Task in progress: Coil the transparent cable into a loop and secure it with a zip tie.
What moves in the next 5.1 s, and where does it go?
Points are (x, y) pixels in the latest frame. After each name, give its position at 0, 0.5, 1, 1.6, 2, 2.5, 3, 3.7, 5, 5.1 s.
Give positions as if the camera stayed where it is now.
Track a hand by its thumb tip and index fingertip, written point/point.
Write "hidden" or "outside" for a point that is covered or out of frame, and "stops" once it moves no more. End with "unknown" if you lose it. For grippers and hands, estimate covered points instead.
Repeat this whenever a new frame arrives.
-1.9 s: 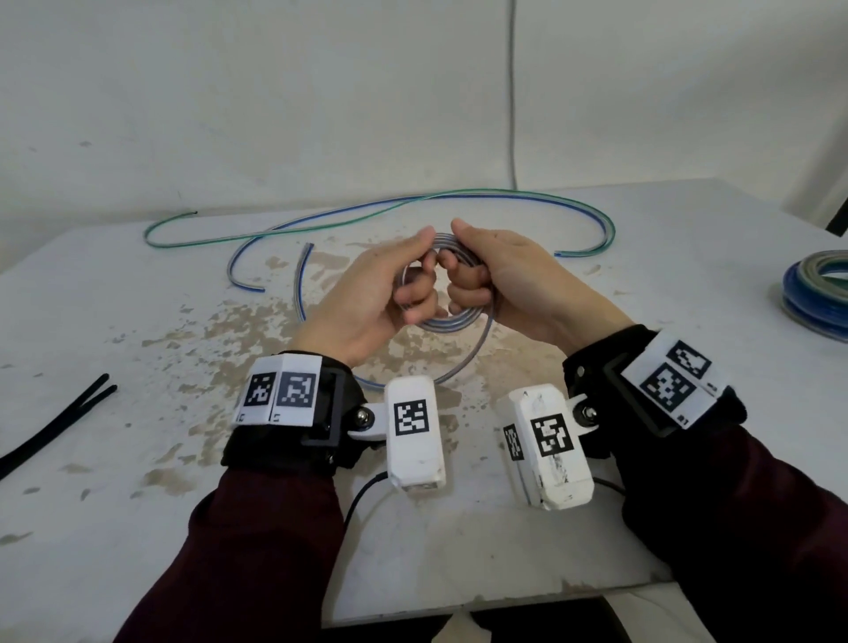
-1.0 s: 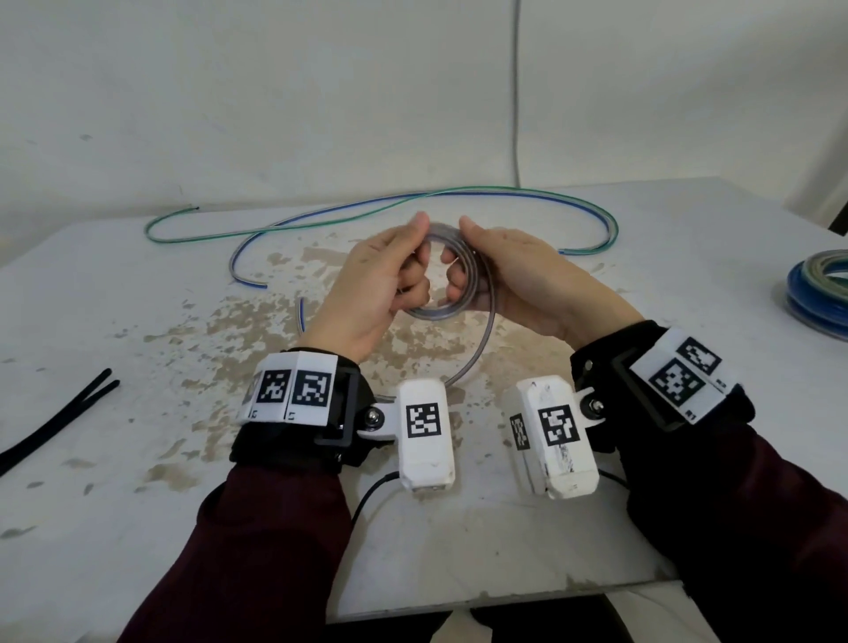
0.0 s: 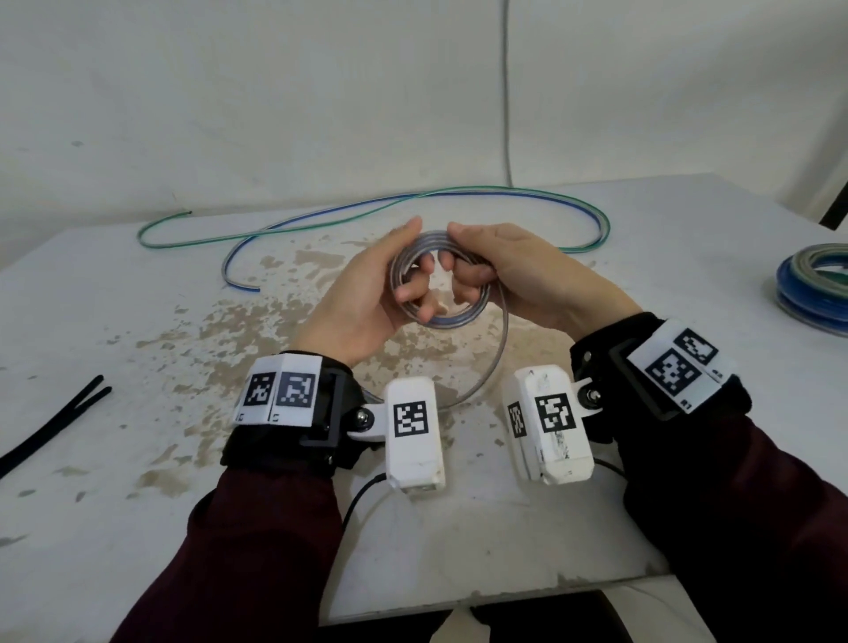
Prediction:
transparent cable: (440, 280) (443, 285) (427, 252) (443, 280) (426, 244) (443, 291) (440, 295) (450, 275) (427, 271) (443, 285)
left hand: (416, 222)/(426, 269) (427, 229)/(429, 270) (384, 208)/(404, 245) (416, 225)/(420, 265) (381, 205)/(399, 240) (422, 232)/(435, 273) (432, 248)/(432, 282) (417, 226)/(432, 268) (389, 233)/(397, 259) (402, 241)/(422, 258)
right hand: (451, 220)/(444, 261) (446, 220)/(449, 260) (461, 213)/(430, 247) (456, 231)/(437, 260) (464, 213)/(433, 234) (444, 234)/(428, 270) (464, 214)/(441, 253) (458, 216)/(452, 253) (453, 217)/(440, 257) (452, 223)/(446, 266)

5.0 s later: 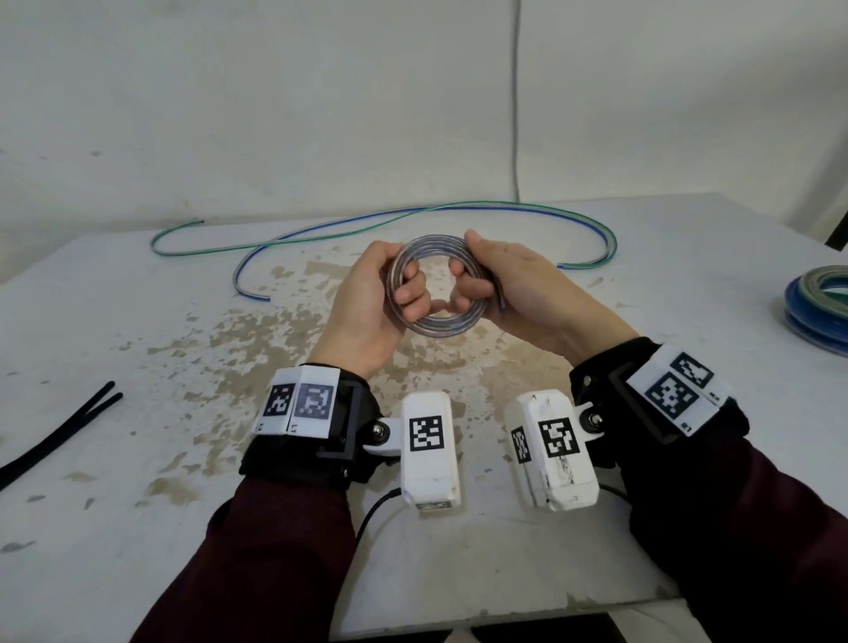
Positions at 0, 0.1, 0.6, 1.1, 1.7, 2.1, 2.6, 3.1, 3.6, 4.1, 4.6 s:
transparent cable: (439, 285) (453, 300) (469, 278) (477, 263) (472, 284) (449, 311) (425, 283) (264, 342) (162, 394) (176, 402) (187, 400)
black zip tie: (48, 439) (48, 439) (48, 439) (48, 439) (48, 439) (48, 439) (48, 439) (48, 439) (48, 439) (30, 450) (13, 402)
left hand: (402, 247)/(410, 273) (414, 255)/(434, 273) (440, 258)/(459, 261) (454, 275)/(466, 271) (466, 264)/(476, 273) (442, 261)/(460, 260) (401, 233)/(422, 231) (129, 376)/(120, 367) (9, 430)/outside (23, 459)/outside outside
right hand: (465, 233)/(451, 272) (464, 239)/(457, 281) (479, 220)/(468, 261) (505, 212)/(485, 244) (484, 226)/(473, 260) (470, 258)/(454, 271) (458, 238)/(444, 273) (302, 289)/(284, 325) (197, 328)/(179, 372) (207, 336)/(191, 380) (218, 334)/(199, 376)

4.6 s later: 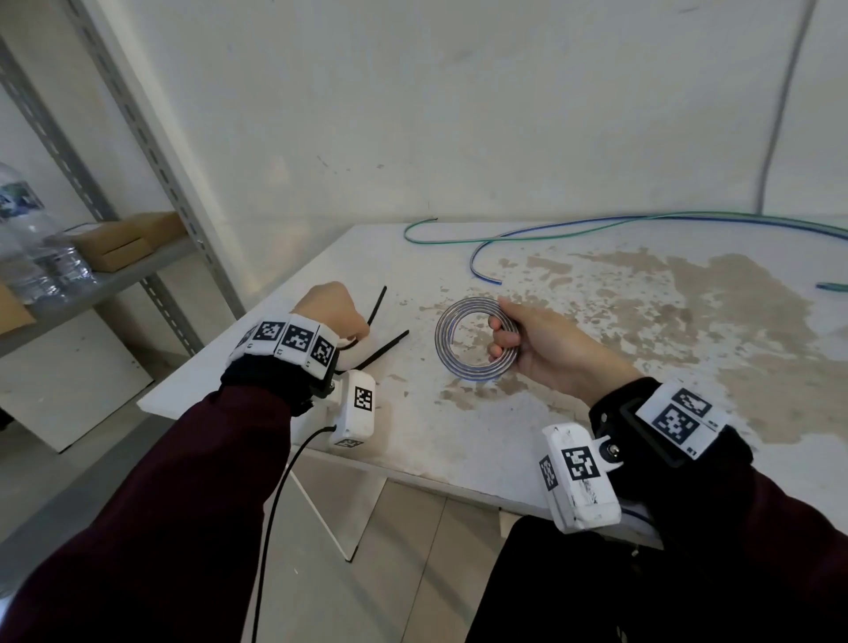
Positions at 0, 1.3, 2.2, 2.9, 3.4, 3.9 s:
transparent cable: (477, 339) (710, 317) (706, 319) (691, 315) stops
black zip tie: (368, 322) (670, 291) (706, 279) (704, 267) (711, 268) (717, 270)
left hand: (356, 336)/(351, 337) (636, 268)/(634, 261) (712, 267)/(708, 276) (690, 263)/(705, 266) (694, 255)/(715, 248) (695, 258)/(719, 250)
right hand: (500, 298)/(493, 324) (729, 267)/(733, 301) (726, 262)/(711, 304) (710, 277)/(714, 287) (715, 271)/(728, 293) (715, 270)/(739, 294)

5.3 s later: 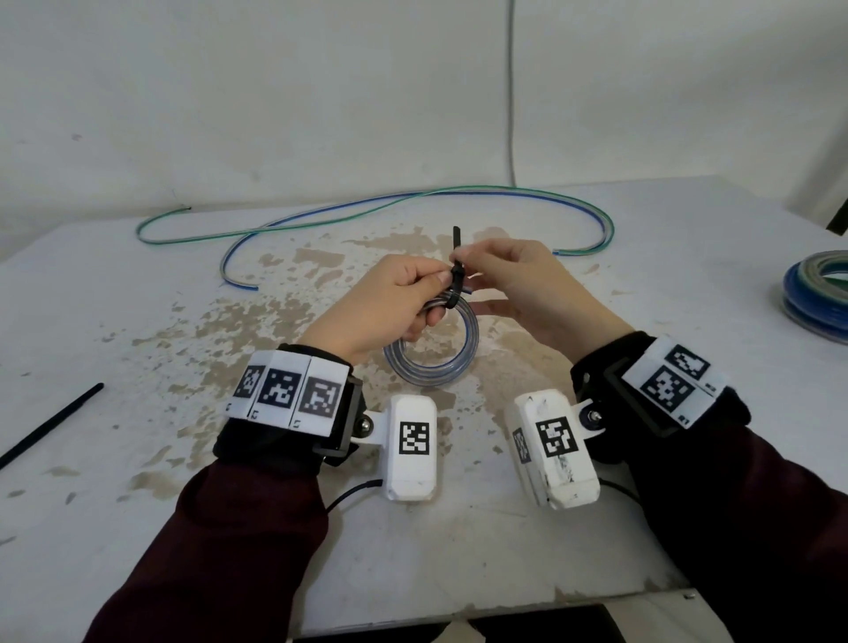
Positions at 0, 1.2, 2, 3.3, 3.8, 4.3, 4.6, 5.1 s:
transparent cable: (431, 339) (435, 342) (428, 311) (447, 323) (440, 311) (447, 307) (441, 307) (443, 331)
black zip tie: (457, 272) (466, 261) (426, 259) (461, 255) (456, 249) (459, 242) (453, 253) (464, 255)
left hand: (445, 273)/(471, 291) (460, 272)/(462, 295) (426, 249)/(442, 260) (455, 276)/(477, 261) (438, 274)/(455, 249) (438, 257)/(459, 254) (436, 250)/(450, 250) (448, 272)/(470, 280)
right hand: (453, 249)/(451, 261) (460, 247)/(479, 258) (443, 275)/(441, 274) (457, 243)/(445, 257) (463, 272)/(441, 248) (460, 274)/(461, 252) (454, 267)/(454, 256) (453, 259)/(468, 260)

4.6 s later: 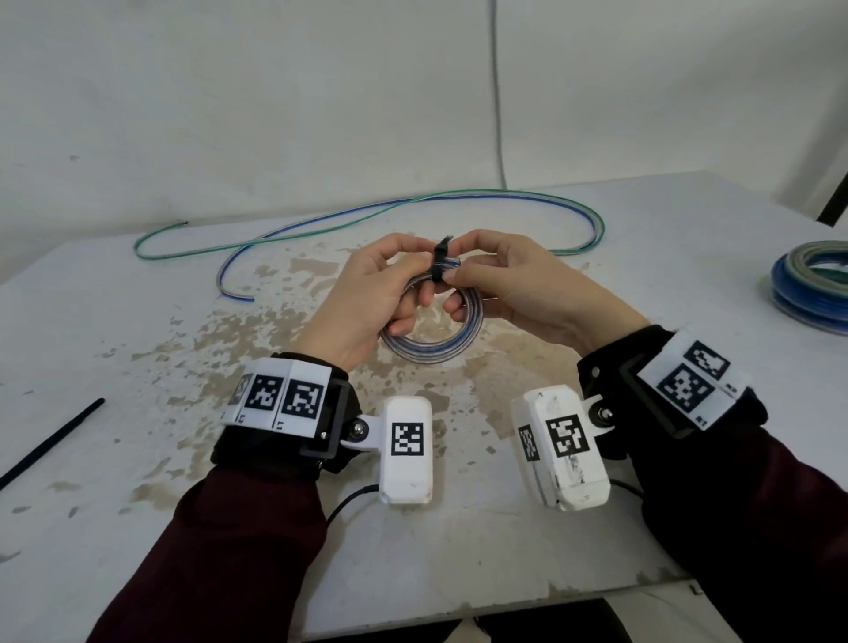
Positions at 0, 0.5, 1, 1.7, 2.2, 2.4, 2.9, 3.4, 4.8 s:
transparent cable: (431, 312) (434, 335) (438, 337) (433, 309) (441, 298) (442, 298) (439, 315) (444, 343) (484, 295)
black zip tie: (440, 259) (451, 260) (462, 249) (430, 259) (433, 250) (433, 248) (436, 262) (456, 254) (499, 235)
left hand: (424, 256)/(437, 256) (437, 277)/(458, 284) (460, 270)/(465, 289) (425, 252)/(447, 257) (423, 254)/(454, 258) (420, 246)/(453, 251) (426, 255)/(447, 265) (444, 276)/(460, 290) (470, 251)/(485, 276)
right hand: (442, 272)/(442, 261) (441, 264)/(455, 264) (454, 249)/(471, 256) (444, 269)/(433, 261) (449, 253)/(441, 247) (453, 245)/(444, 246) (445, 251)/(434, 263) (444, 261)/(466, 265) (506, 230)/(500, 238)

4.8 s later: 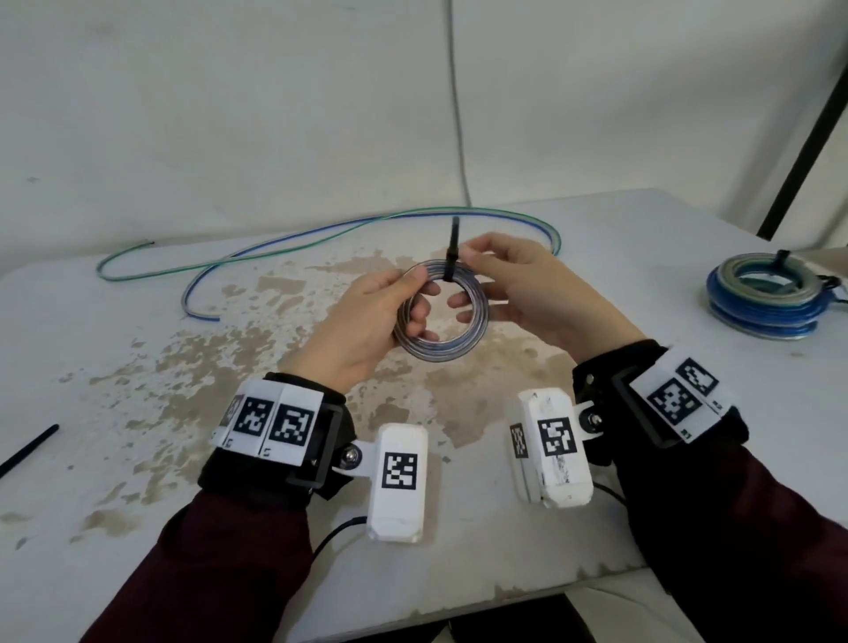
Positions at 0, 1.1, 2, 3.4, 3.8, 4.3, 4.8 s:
transparent cable: (440, 310) (534, 324) (537, 305) (517, 327) (530, 336) stops
black zip tie: (452, 253) (540, 263) (546, 241) (532, 255) (555, 254) (545, 265) (553, 252)
left hand: (424, 269)/(439, 292) (522, 275)/(534, 289) (519, 291)/(534, 284) (531, 266)/(537, 280) (552, 277)/(559, 292) (548, 267)/(562, 284) (558, 267)/(569, 286)
right hand: (458, 249)/(453, 256) (531, 262)/(539, 271) (549, 257)/(537, 247) (527, 249)/(522, 267) (546, 254)/(565, 265) (536, 253)/(529, 272) (540, 249)/(541, 272)

